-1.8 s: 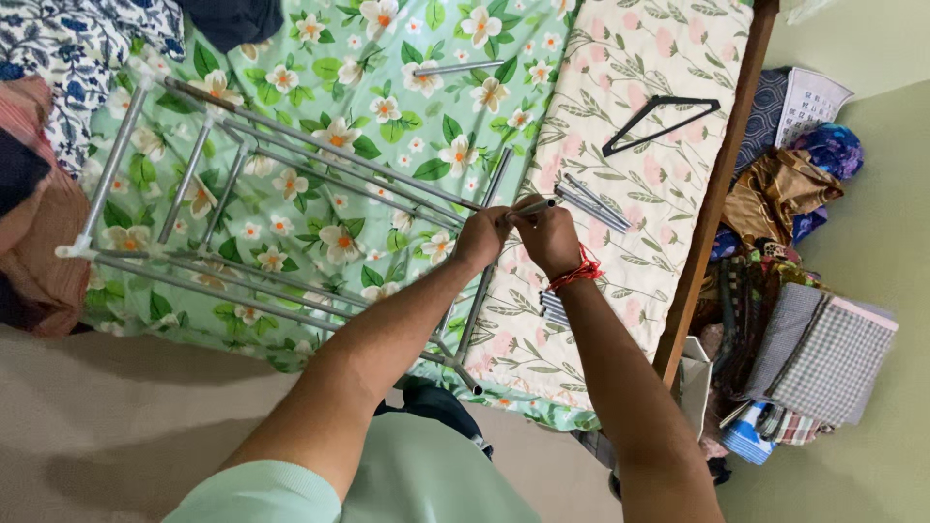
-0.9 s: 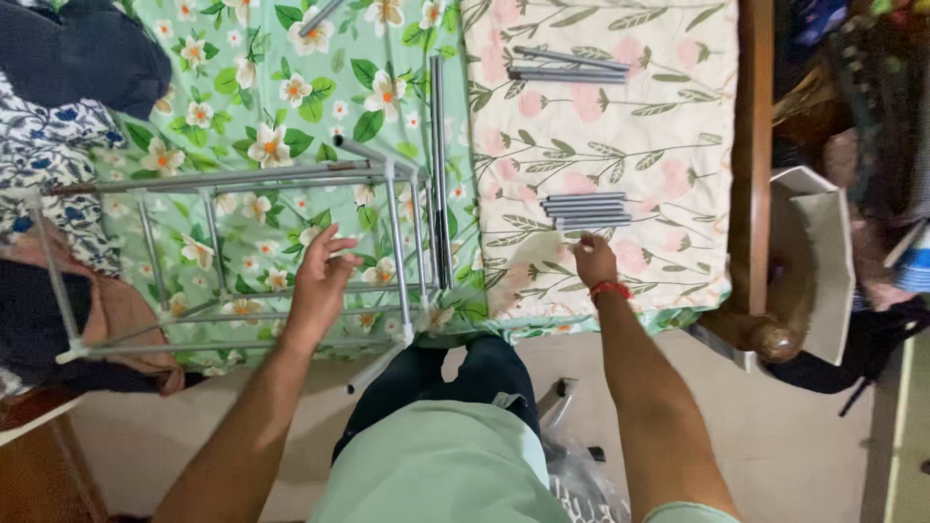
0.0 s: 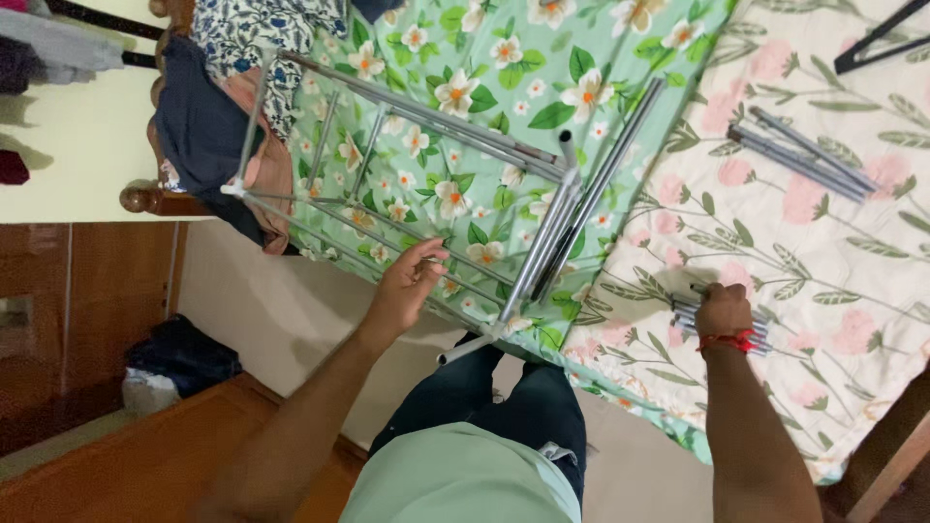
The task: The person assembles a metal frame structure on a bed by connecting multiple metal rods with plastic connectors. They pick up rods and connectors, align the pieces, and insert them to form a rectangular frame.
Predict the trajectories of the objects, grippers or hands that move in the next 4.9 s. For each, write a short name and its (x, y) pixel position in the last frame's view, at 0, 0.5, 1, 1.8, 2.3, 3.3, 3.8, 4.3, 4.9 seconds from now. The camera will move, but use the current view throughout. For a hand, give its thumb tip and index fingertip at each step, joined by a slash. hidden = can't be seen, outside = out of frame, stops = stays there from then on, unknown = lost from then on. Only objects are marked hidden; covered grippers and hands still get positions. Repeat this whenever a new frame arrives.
short gray metal rod: (695, 304) (647, 352) (448, 371) (241, 248) (191, 229) (208, 218) (194, 219) (204, 221) (206, 224)
left hand: (437, 267)/(440, 243) (377, 285)/(381, 258) (279, 310)/(290, 289) (290, 239)/(271, 218) (309, 224)/(309, 219) (341, 218)/(339, 212) (332, 221)/(330, 216) stops
right hand: (704, 289)/(707, 287) (643, 368)/(652, 371) (442, 387)/(458, 388) (232, 254)/(244, 242) (188, 234)/(192, 226) (201, 226)/(208, 220) (191, 228)/(196, 209) (208, 227)/(212, 227) (208, 231)/(212, 217)

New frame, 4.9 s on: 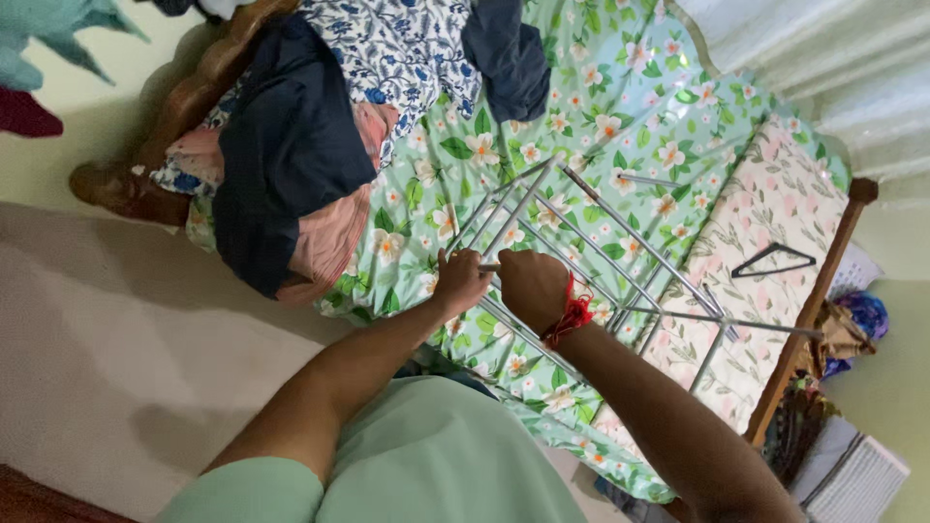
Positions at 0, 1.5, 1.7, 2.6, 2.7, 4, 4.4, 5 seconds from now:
short gray metal rod: (496, 267) (522, 294) stops
short gray metal rod: hidden hidden hidden (680, 395) (672, 387) (573, 461) (561, 450) (645, 380)
left hand: (490, 272)/(477, 261) (566, 446)/(563, 437) (594, 483)/(588, 474) (631, 461)/(621, 454) (630, 461)/(620, 454) (572, 468)/(572, 441) (545, 465)/(535, 465) (570, 462)/(559, 429)
right hand: (502, 276)/(507, 264) (634, 487)/(632, 473) (661, 494)/(656, 483) (654, 385)/(656, 379) (646, 377)/(649, 373) (597, 469)/(590, 466) (593, 475)/(583, 470) (689, 409)/(678, 395)

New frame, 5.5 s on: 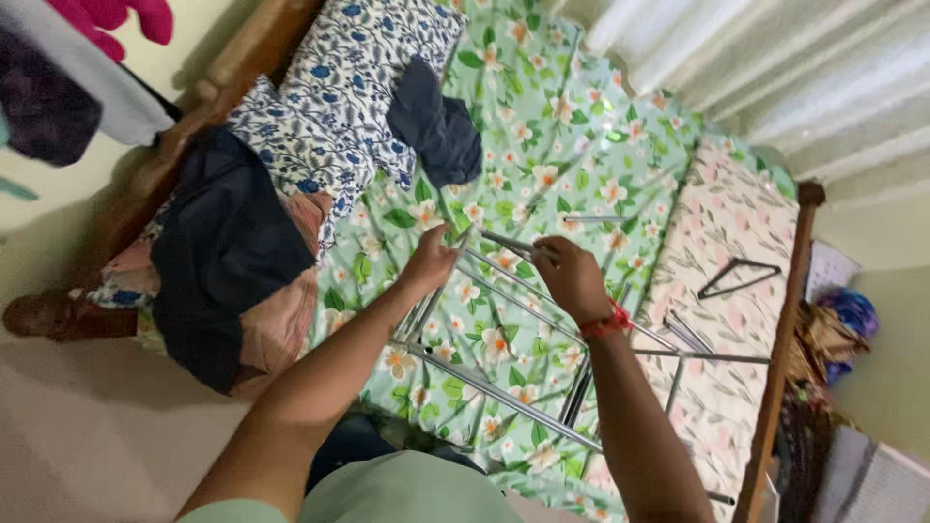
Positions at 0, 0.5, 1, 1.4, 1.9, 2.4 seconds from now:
short gray metal rod: (517, 245) (497, 209) stops
left hand: (454, 250)/(446, 226) (477, 222)/(480, 208) (475, 222)/(481, 213) (476, 224)/(480, 215) (470, 241)/(460, 210) (387, 327)/(384, 313)
right hand: (536, 254)/(540, 245) (495, 199)/(500, 197) (485, 198)/(492, 199) (485, 200)/(493, 202) (520, 221)/(549, 187) (528, 438)/(524, 424)

